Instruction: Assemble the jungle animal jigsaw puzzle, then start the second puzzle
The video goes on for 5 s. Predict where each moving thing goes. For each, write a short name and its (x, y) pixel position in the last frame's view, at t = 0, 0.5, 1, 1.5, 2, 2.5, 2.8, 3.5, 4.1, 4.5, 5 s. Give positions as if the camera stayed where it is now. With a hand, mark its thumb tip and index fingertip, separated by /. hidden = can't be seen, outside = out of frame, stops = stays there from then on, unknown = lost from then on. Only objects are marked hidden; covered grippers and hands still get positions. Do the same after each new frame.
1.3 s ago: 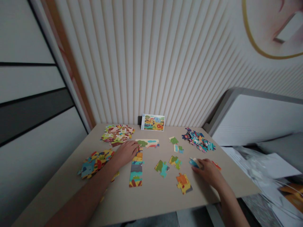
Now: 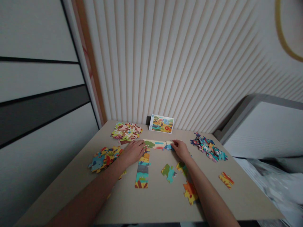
teal and green sky-edge puzzle piece: (187, 155) (187, 155) (184, 153) (188, 155) (185, 149) (182, 148) (181, 148) (183, 146) (189, 146) (191, 154) (200, 173)
right hand: (172, 144)/(172, 142) (168, 147)/(168, 147) (185, 150)/(181, 147) (187, 159)/(186, 152) (187, 148)/(185, 141) (185, 146)/(184, 146) (184, 146)/(182, 145) (188, 143)/(188, 141) (194, 142)/(191, 140) (194, 149)/(191, 148) (205, 169)/(201, 166)

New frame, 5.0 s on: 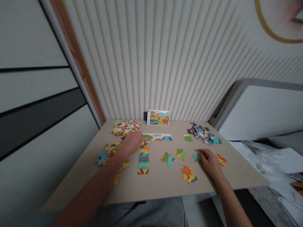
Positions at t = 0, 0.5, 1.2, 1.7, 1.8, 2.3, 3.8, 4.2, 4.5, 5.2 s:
teal and green sky-edge puzzle piece: (196, 157) (196, 156) (195, 157) (197, 156) (198, 156) (197, 156) (174, 137) stops
green treetop corner puzzle piece: (188, 138) (188, 138) (188, 138) (188, 138) (188, 138) (188, 138) (188, 138) (188, 137) (188, 137) (181, 137)
left hand: (142, 139)/(145, 138) (146, 184)/(151, 174) (144, 184)/(149, 175) stops
right hand: (201, 153)/(197, 151) (196, 156)/(196, 151) (196, 156)/(196, 152) (199, 157)/(198, 151) (199, 161)/(199, 152) (198, 162)/(198, 150) (176, 141)/(173, 139) (192, 140)/(190, 140) (188, 142)/(187, 134) (182, 141)/(181, 136)

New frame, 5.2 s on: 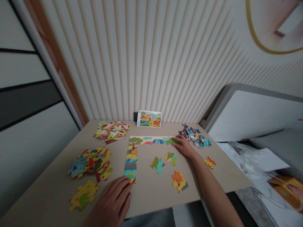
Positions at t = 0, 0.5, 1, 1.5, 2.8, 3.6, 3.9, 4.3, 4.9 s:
green and turquoise puzzle piece: (158, 165) (158, 165) (158, 165) (158, 165) (158, 165) (154, 170) (144, 176) (140, 175) (139, 175)
orange lion puzzle piece with gray corner: (179, 180) (179, 180) (179, 180) (179, 180) (175, 173) (185, 173) stops
left hand: (129, 196)/(134, 184) (129, 196)/(134, 184) (129, 196)/(134, 185) (127, 195)/(133, 186) (127, 197)/(131, 194) (127, 196)/(131, 194) (127, 196)/(131, 194) (130, 196)/(135, 180) (132, 197)/(136, 178)
right hand: (173, 144)/(172, 139) (174, 144)/(172, 141) (173, 144)/(169, 141) (178, 144)/(177, 145) (174, 177)/(171, 170) (154, 175)/(152, 166) (146, 185)/(142, 173) (142, 184)/(136, 181) (141, 182)/(135, 179)

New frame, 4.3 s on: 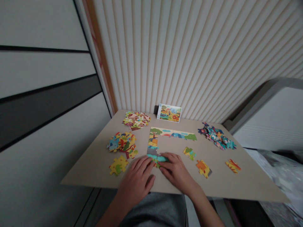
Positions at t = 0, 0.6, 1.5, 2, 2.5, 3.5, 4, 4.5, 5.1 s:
green and yellow puzzle piece: (189, 153) (189, 153) (190, 153) (177, 162) (176, 161) (172, 161) (170, 162) (170, 161) (173, 161)
left hand: (152, 176)/(156, 163) (153, 177)/(157, 162) (155, 171)/(159, 164) (155, 170)/(160, 164) (155, 170)/(160, 164) (155, 170)/(160, 164) (162, 175)/(166, 166) (164, 173)/(170, 164) (167, 176)/(173, 167)
right hand: (162, 169)/(157, 165) (162, 166)/(156, 163) (190, 160)/(190, 154) (185, 167)/(180, 159) (176, 169)/(176, 160) (179, 170)/(170, 166) (175, 170)/(169, 166) (176, 173)/(169, 166) (206, 178)/(202, 168)

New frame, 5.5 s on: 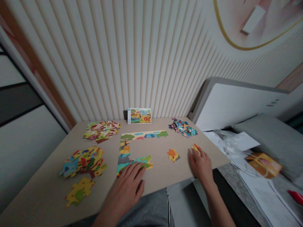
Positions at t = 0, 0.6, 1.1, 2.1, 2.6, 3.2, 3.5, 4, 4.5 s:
yellow and orange striped puzzle piece: (196, 149) (187, 154) (165, 160) (163, 157) (163, 158) stops
left hand: (141, 181)/(146, 169) (141, 182)/(146, 173) (142, 182)/(148, 172) (163, 172)/(167, 163) (163, 173)/(167, 165) (168, 179)/(170, 170) (169, 179)/(171, 169) (130, 193)/(134, 181) (73, 209)/(69, 194)
right hand: (190, 155)/(191, 150) (188, 158)/(189, 151) (170, 165)/(169, 153) (176, 163)/(171, 156) (176, 163)/(170, 161) (178, 165)/(172, 160) (175, 170)/(171, 162) stops

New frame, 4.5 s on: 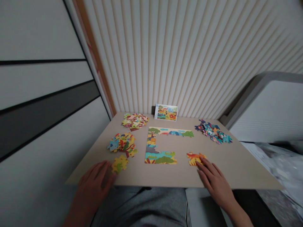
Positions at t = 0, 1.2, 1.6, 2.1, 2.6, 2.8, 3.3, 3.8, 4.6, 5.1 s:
yellow puzzle piece with green patch: (120, 164) (120, 161) (119, 161) (127, 169) (168, 182) (177, 168) (183, 156) (179, 157) stops
left hand: (114, 176)/(112, 164) (117, 168)/(114, 159) (113, 165)/(114, 157) (121, 164)/(122, 160) (167, 173)/(171, 159) (166, 166)/(169, 157) (171, 175)/(174, 165) (174, 170)/(176, 160) (174, 170)/(178, 162) (174, 170)/(178, 162)
right hand: (200, 174)/(196, 163) (201, 175)/(197, 163) (201, 176)/(198, 163) (202, 175)/(199, 163) (173, 180)/(169, 169) (184, 167)/(182, 162) (186, 154)/(185, 152) (183, 155)/(183, 153) (196, 164)/(191, 155) (194, 165)/(188, 158)

